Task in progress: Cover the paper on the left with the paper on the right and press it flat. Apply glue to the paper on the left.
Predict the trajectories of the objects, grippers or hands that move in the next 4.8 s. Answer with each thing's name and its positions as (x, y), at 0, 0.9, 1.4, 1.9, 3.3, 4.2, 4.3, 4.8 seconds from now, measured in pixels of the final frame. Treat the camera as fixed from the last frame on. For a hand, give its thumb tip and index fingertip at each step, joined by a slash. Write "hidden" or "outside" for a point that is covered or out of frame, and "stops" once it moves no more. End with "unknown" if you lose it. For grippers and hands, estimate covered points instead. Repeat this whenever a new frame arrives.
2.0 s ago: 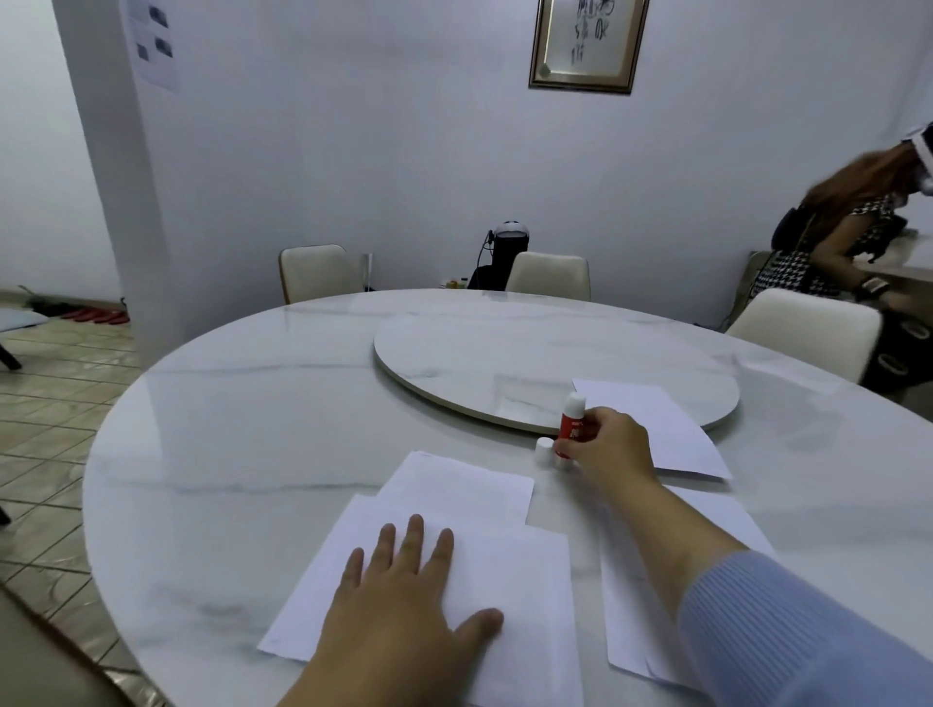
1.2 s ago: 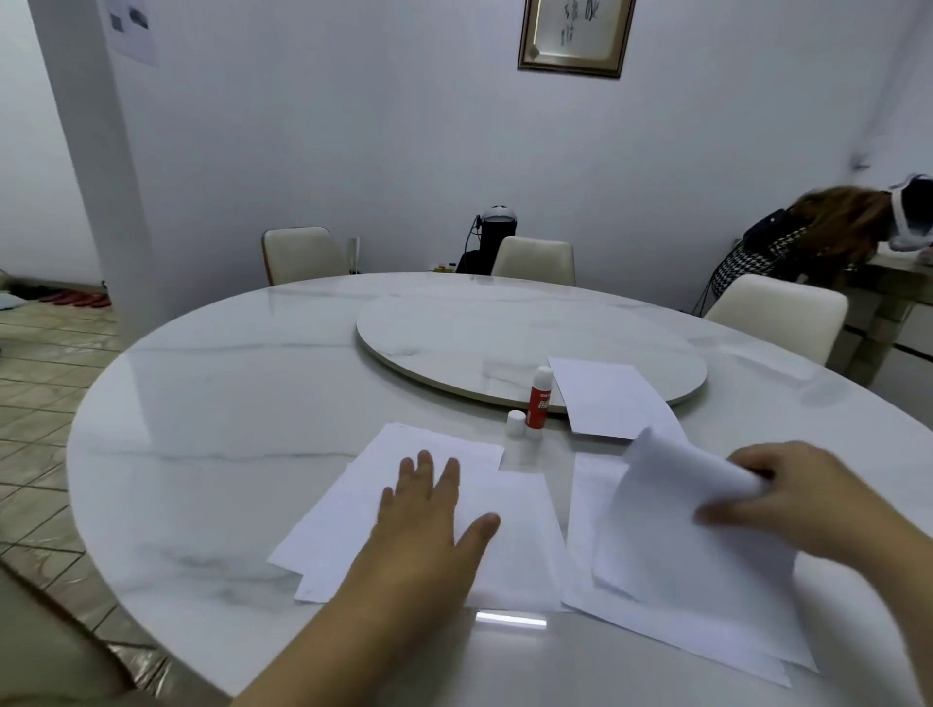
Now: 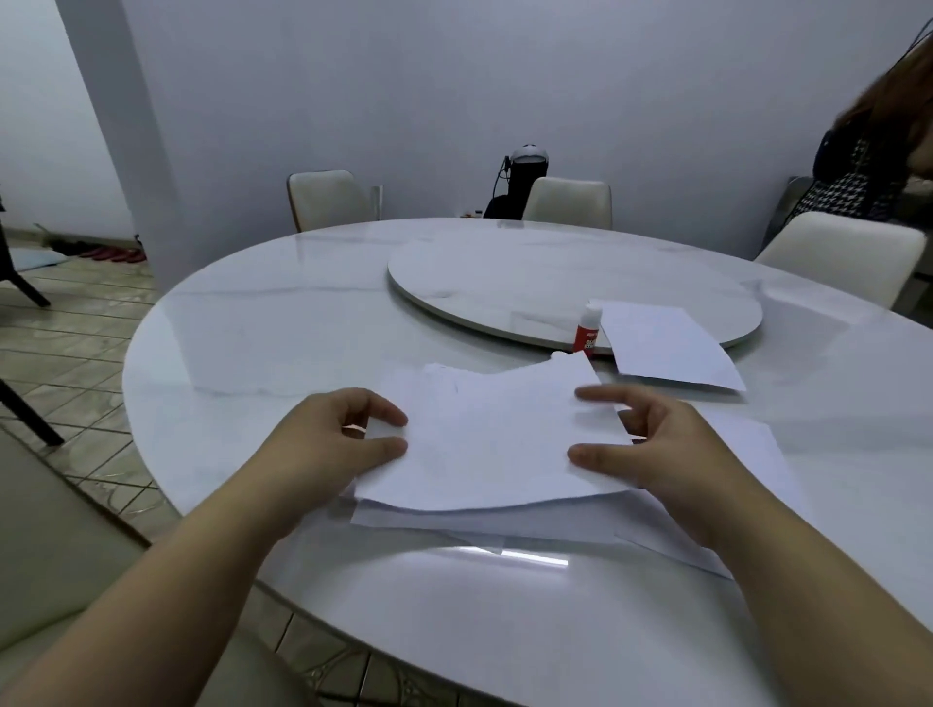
white paper sheet: (493, 437) (497, 457) (496, 461) (496, 473) (495, 472) (729, 191) (754, 207) (673, 321)
left hand: (405, 434)/(407, 422) (400, 473)/(400, 448) (397, 481)/(398, 452) (403, 452)/(407, 416) (453, 438)/(407, 386) (442, 421)/(426, 383) (458, 430)/(437, 383) (462, 431)/(440, 376)
right hand: (563, 458)/(572, 386) (566, 485)/(573, 451) (566, 494)/(574, 460) (575, 469)/(604, 430) (506, 448)/(559, 402) (757, 311)/(787, 264) (767, 315)/(802, 269) (687, 363)/(710, 341)

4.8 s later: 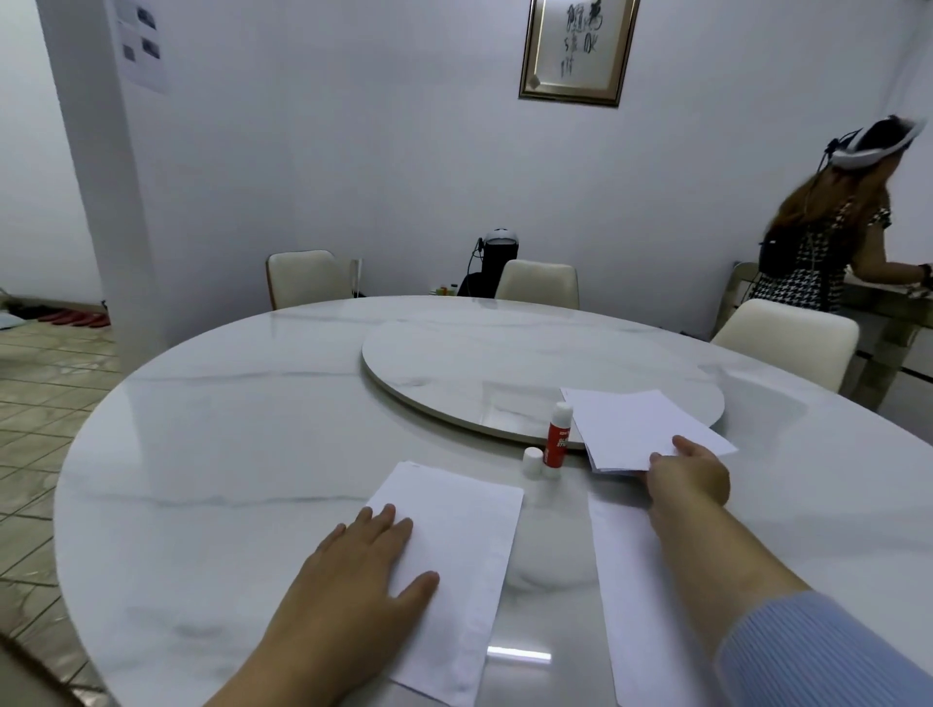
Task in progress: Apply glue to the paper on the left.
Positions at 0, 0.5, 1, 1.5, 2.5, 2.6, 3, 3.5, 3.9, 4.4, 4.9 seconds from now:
red and white glue stick: (557, 437) (557, 437) (563, 440) (535, 499) (703, 517) (674, 502) (507, 471) (510, 516) (594, 644) (646, 509) (488, 488)
white paper sheet: (641, 427) (631, 475) stops
white paper sheet: (434, 566) (436, 571) (423, 609) (416, 602) (435, 613) (436, 610) (445, 620) (441, 622) (441, 622) (389, 636) (371, 616)
left hand: (432, 550)/(410, 483) (452, 576)/(421, 495) (387, 615)/(442, 539) (499, 563)/(492, 507) (470, 545)/(471, 483) (452, 532)/(423, 478) (471, 572)/(465, 504) (471, 573)/(467, 505) (479, 583)/(466, 510) (491, 583)/(448, 515) (469, 586)/(451, 514)
right hand: (658, 461)/(678, 437) (537, 440)/(575, 435) (556, 434)/(550, 434) (521, 493)/(524, 486) (736, 487)/(711, 490) (701, 477)/(676, 473) (500, 466)/(503, 466) (498, 512)/(503, 513) (590, 634)/(582, 629) (649, 486)/(641, 497) (480, 489)/(482, 481)

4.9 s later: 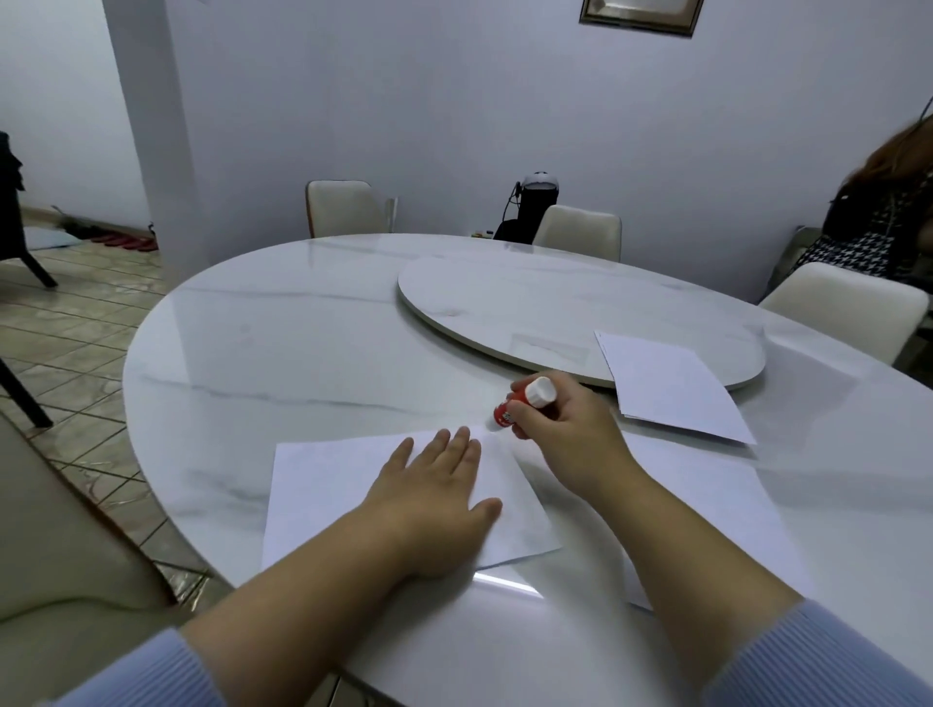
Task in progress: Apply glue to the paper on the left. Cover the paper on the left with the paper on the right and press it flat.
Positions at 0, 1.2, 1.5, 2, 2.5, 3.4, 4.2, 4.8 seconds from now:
red and white glue stick: (519, 404) (677, 405) (565, 397) (563, 469) (716, 445) (595, 494) (577, 375) (578, 378)
white paper sheet: (401, 506) (447, 517) (474, 528) (471, 531) (431, 528) (487, 524) stops
white paper sheet: (710, 522) (710, 522) (710, 522) (710, 522) (710, 522) (710, 522) (710, 522) (819, 546)
left hand: (493, 491)/(479, 428) (509, 506)/(477, 432) (512, 476)/(488, 414) (501, 488)/(485, 426) (453, 545)/(510, 478) (502, 493)/(491, 429) (556, 539)/(564, 460) (594, 499)/(590, 432)
right hand: (511, 405)/(513, 398) (685, 389)/(677, 385) (555, 396)/(556, 390) (551, 471)/(551, 465) (709, 437)/(705, 430) (593, 488)/(583, 481) (561, 387)/(579, 364) (801, 556)/(838, 555)

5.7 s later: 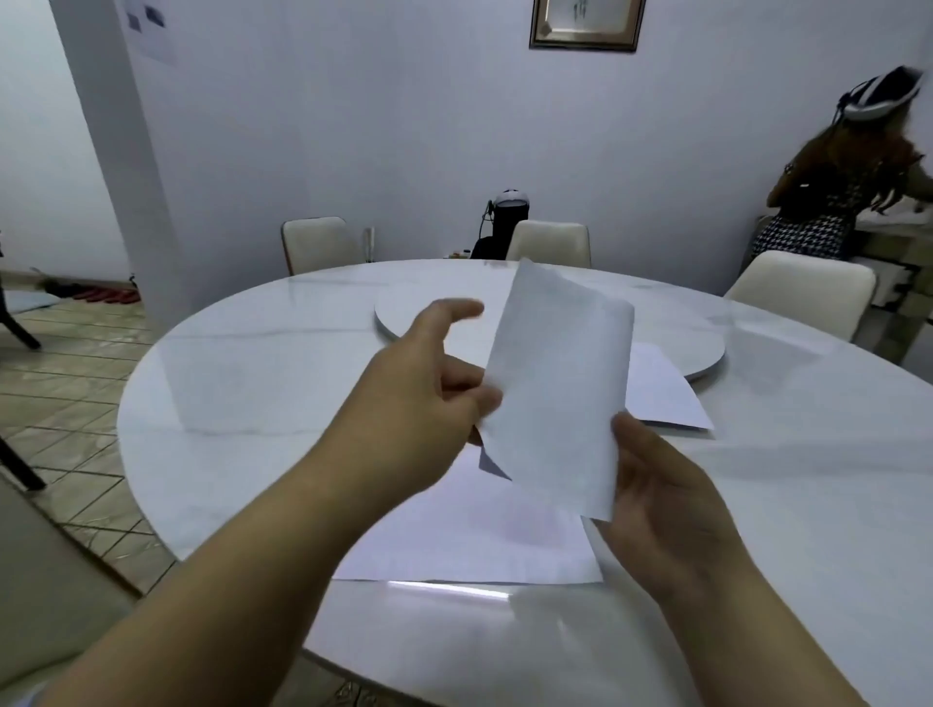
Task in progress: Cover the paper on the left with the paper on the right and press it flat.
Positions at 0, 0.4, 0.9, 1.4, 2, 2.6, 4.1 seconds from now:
white paper sheet: (659, 388) (659, 388) (659, 388) (659, 388) (659, 388) (659, 388) (628, 349)
white paper sheet: (558, 386) (567, 343) (475, 432) (448, 504) (449, 511) (472, 521) (472, 521)
left hand: (492, 386)/(498, 315) (486, 351)/(494, 348) (377, 425)/(396, 420) (360, 505)/(371, 502) (365, 521)/(369, 511) (388, 465)/(403, 423) (458, 476)/(443, 422)
right hand: (603, 420)/(558, 395) (682, 413)/(622, 359) (565, 457)/(568, 431) (527, 520)/(536, 500) (531, 528)/(539, 506) (530, 450)/(531, 401) (653, 384)/(628, 341)

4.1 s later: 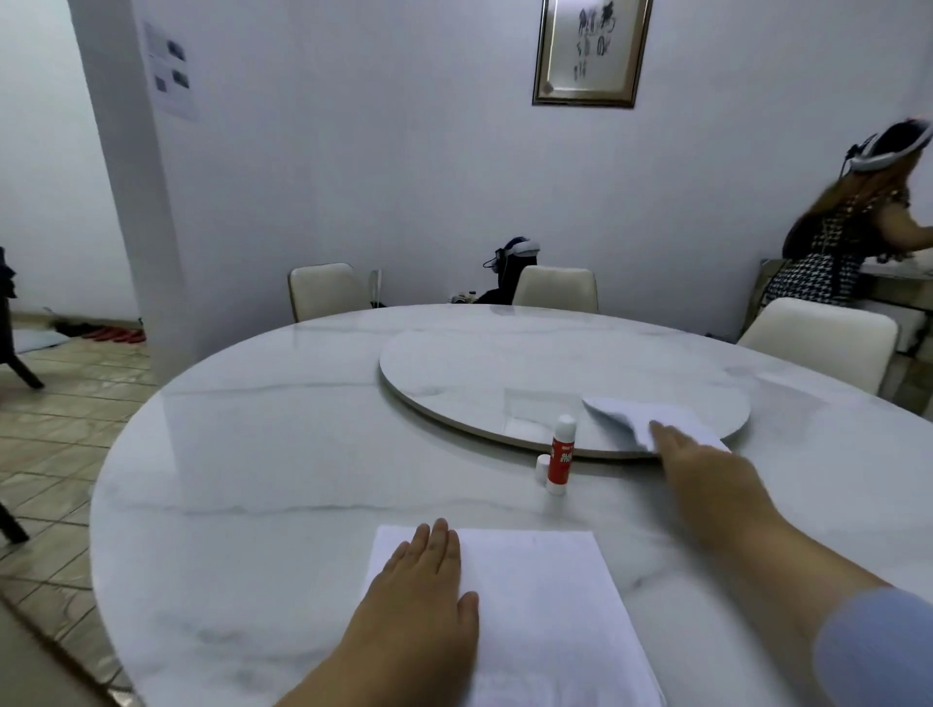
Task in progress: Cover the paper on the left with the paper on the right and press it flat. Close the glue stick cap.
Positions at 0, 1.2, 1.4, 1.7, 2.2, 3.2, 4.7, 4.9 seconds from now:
red and white glue stick: (561, 453) (561, 453) (561, 453) (561, 453) (561, 453) (563, 447) (495, 503) (496, 507)
white paper sheet: (656, 423) (489, 586) (492, 597) (495, 610) (492, 626) (506, 633) stops
left hand: (469, 573)/(451, 504) (402, 569)/(398, 520) (397, 582)/(398, 554) (390, 596)/(391, 575) (395, 601)/(392, 577) (465, 473)/(471, 465) (487, 490)/(503, 472) (491, 493)/(509, 476)
right hand: (683, 459)/(653, 409) (610, 583)/(597, 555) (613, 590)/(600, 555) (615, 592)/(596, 562) (615, 604)/(590, 576) (553, 440)/(557, 450) (507, 547)/(512, 513) (501, 550)/(503, 516)

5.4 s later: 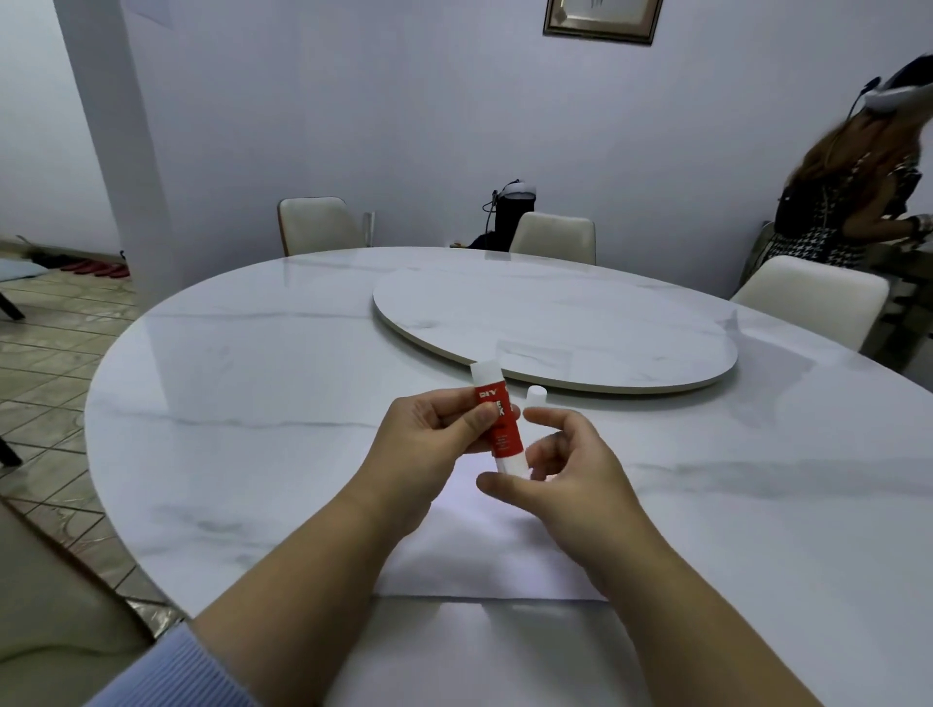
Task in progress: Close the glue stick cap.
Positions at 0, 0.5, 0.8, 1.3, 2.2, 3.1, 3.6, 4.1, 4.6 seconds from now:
red and white glue stick: (500, 420) (496, 417) (493, 415) (491, 415) (498, 431) (498, 433) (501, 437) (484, 438) (493, 386)
small white glue cap: (536, 396) (536, 396) (536, 396) (538, 402) (505, 379) (507, 383) (513, 387) (493, 388) (499, 351)
left hand: (495, 402)/(509, 392) (493, 404)/(505, 394) (487, 398)/(498, 388) (486, 402)/(498, 398) (498, 411)/(518, 413) (496, 413)/(515, 414) (503, 421)/(518, 417) (483, 417)/(498, 410) (495, 381)/(494, 367)
right hand: (478, 475)/(520, 409) (485, 464)/(528, 404) (464, 489)/(510, 393) (540, 395)/(532, 385) (505, 368)/(506, 362) (519, 375)/(503, 363) (529, 377)/(518, 377) (483, 377)/(491, 382) (607, 343)/(604, 325)

